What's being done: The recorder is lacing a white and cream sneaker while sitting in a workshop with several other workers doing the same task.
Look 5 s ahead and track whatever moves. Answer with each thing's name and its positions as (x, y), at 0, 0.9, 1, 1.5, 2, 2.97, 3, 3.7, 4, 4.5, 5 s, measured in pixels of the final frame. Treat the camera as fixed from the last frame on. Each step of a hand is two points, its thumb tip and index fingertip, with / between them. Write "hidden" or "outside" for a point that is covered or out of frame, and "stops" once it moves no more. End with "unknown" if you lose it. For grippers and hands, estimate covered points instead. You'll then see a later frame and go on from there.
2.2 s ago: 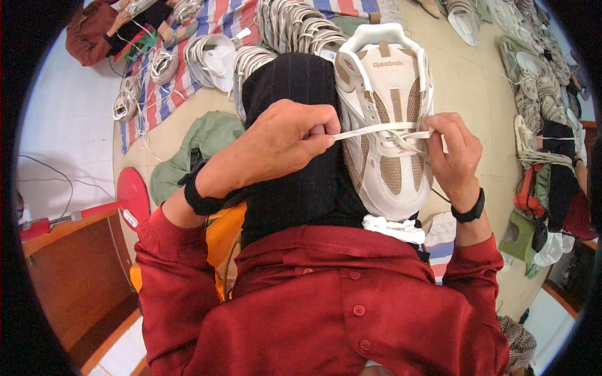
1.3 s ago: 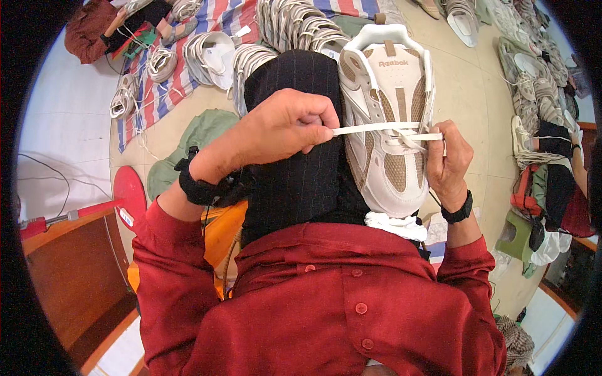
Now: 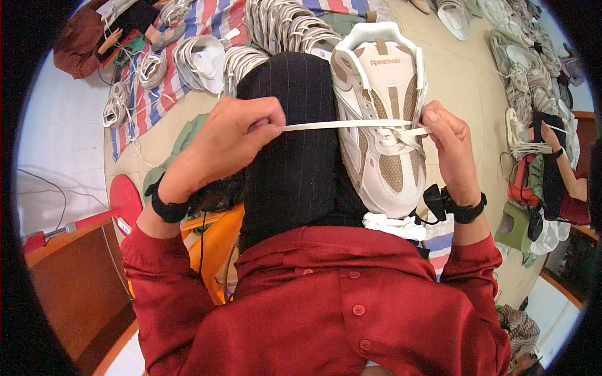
white and cream sneaker: (381, 120) (375, 118) (376, 117) (370, 111) (364, 98) (361, 82) stops
flat cream shoelace: (386, 128) (388, 126) (387, 126) (395, 126) (394, 115) (384, 101) (385, 100) (381, 95) (382, 94) (381, 93) (365, 81)
left hand: (277, 128)/(273, 130) (258, 105)/(266, 85) (297, 122)/(316, 98) (320, 126)/(329, 118) (269, 133)/(277, 127) (129, 145)/(129, 141) (129, 145)/(129, 143) (113, 159)/(112, 155) (110, 163)/(109, 164) (104, 175)/(105, 174) (104, 178)/(105, 177)
right hand: (427, 116)/(425, 133) (410, 148)/(415, 142) (412, 144)/(417, 141) (432, 105)/(429, 105) (438, 97)/(434, 96) (474, 158)/(474, 158) (475, 161)/(475, 161) (477, 214)/(479, 212) (475, 221)/(478, 218) (471, 235)/(474, 233) (474, 209)/(478, 205)

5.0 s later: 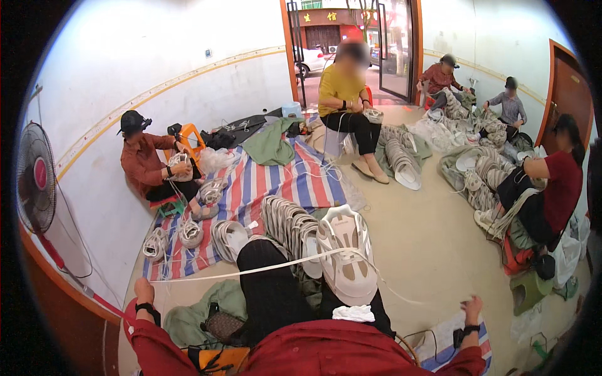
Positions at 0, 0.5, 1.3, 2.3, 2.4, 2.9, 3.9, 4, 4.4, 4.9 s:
left hand: (146, 282)/(147, 283) (224, 243)/(228, 239) (327, 244)/(328, 243) (330, 249)/(331, 245) (330, 250)/(332, 246) (330, 254)/(333, 247) (330, 250)/(331, 256) (334, 249)/(333, 255) (316, 248)/(318, 242) (329, 252)/(333, 243)
right hand: (467, 300)/(470, 295) (367, 239)/(365, 239) (367, 241)/(366, 242) (365, 239)/(366, 241) (365, 239)/(366, 241) (365, 245)/(364, 244) (363, 243)/(363, 241) (365, 243)/(365, 241) (372, 237)/(370, 234) (356, 240)/(354, 238)

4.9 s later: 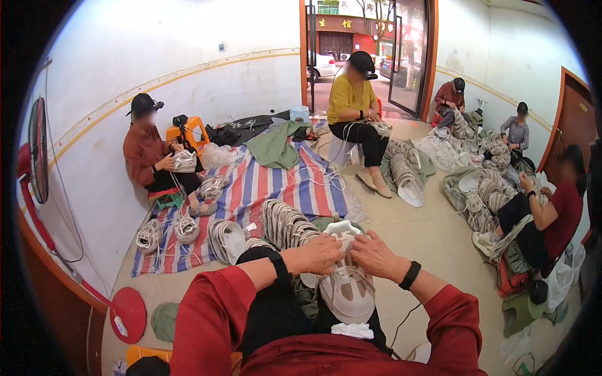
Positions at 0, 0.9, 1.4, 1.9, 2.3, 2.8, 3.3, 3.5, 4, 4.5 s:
left hand: (329, 268)/(335, 259) (333, 266)/(333, 265) (335, 264)/(335, 264) (340, 263)/(337, 259) (359, 320)/(360, 314) (362, 281)/(359, 288) (362, 275)/(361, 283) stops
right hand: (359, 258)/(356, 256) (364, 261)/(363, 262) (367, 261)/(367, 260) (361, 260)/(362, 257) (335, 251)/(339, 253) (326, 253)/(330, 256) (331, 250)/(334, 253) stops

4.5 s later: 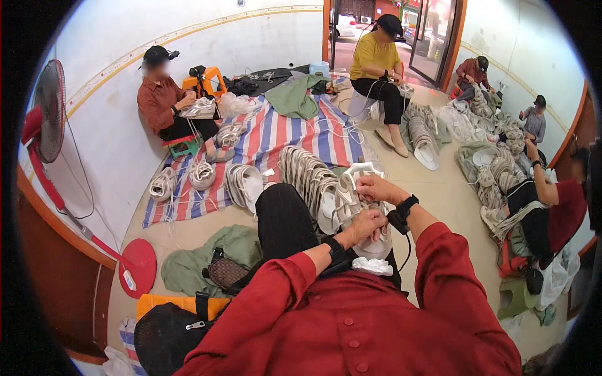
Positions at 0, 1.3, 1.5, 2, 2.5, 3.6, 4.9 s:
flat cream shoelace: (363, 208) (360, 212) (358, 221) (365, 209) (369, 208) (371, 209) (380, 209)
left hand: (386, 219)/(385, 226) (389, 226)/(388, 232) (387, 229)/(386, 234) (390, 224)/(388, 231) (428, 262)/(419, 268) (356, 204)/(358, 199) (367, 201)/(364, 198)
right hand: (355, 190)/(361, 194) (357, 193)/(360, 197) (333, 203)/(337, 205) (357, 164)/(356, 165) (377, 217)/(378, 211) (386, 218)/(387, 212) (414, 215)/(412, 211)

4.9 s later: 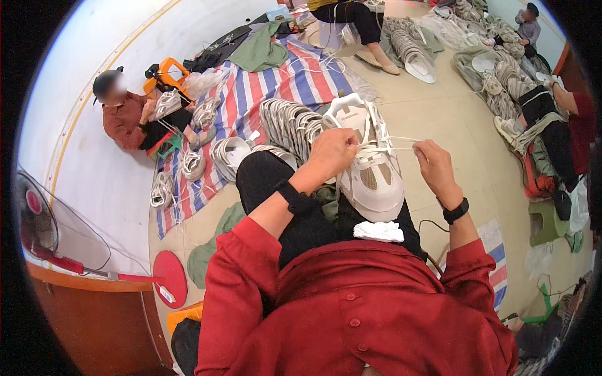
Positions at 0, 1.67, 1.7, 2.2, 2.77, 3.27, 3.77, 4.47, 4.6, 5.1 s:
flat cream shoelace: (374, 150) (362, 149) (361, 150) (360, 151) (363, 153) (364, 148) (367, 148) (363, 148) (366, 147) (361, 150)
left hand: (355, 146)/(352, 143) (208, 161)/(207, 157) (204, 163)/(203, 159) (263, 144)/(264, 137) (349, 155)/(346, 149) (345, 153)/(346, 151) (346, 152)/(347, 150) (343, 154)/(343, 143) (344, 155)/(341, 145) (338, 157)/(333, 155)
right hand: (420, 150)/(417, 145) (384, 147)/(389, 152) (383, 147)/(388, 152) (386, 140)/(386, 138) (371, 140)/(373, 136) (396, 118)/(399, 117) (479, 96)/(481, 96) (475, 79)/(474, 80) (450, 87)/(450, 84) (377, 137)/(374, 130)

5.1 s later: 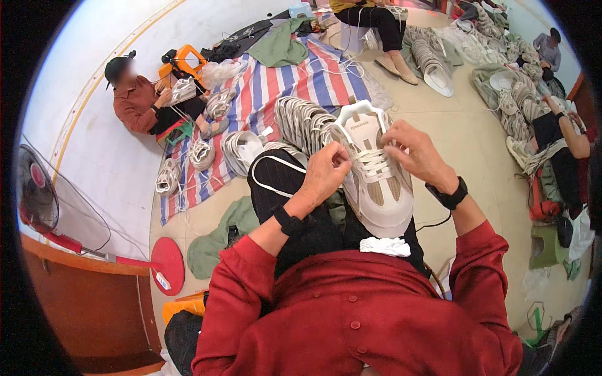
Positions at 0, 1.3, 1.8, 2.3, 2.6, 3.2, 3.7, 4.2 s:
left hand: (349, 164)/(344, 162) (347, 168)/(344, 166) (310, 171)/(309, 174) (229, 185)/(228, 190) (178, 192)/(176, 195) (329, 164)/(329, 155) (348, 128)/(339, 121) (354, 125)/(350, 123)
right hand: (390, 149)/(389, 142) (393, 137)/(395, 137) (395, 137)/(393, 136) (385, 137)/(385, 137) (386, 137)/(385, 136) (383, 137)/(382, 137) (377, 137)/(375, 137) (374, 144)/(373, 142)

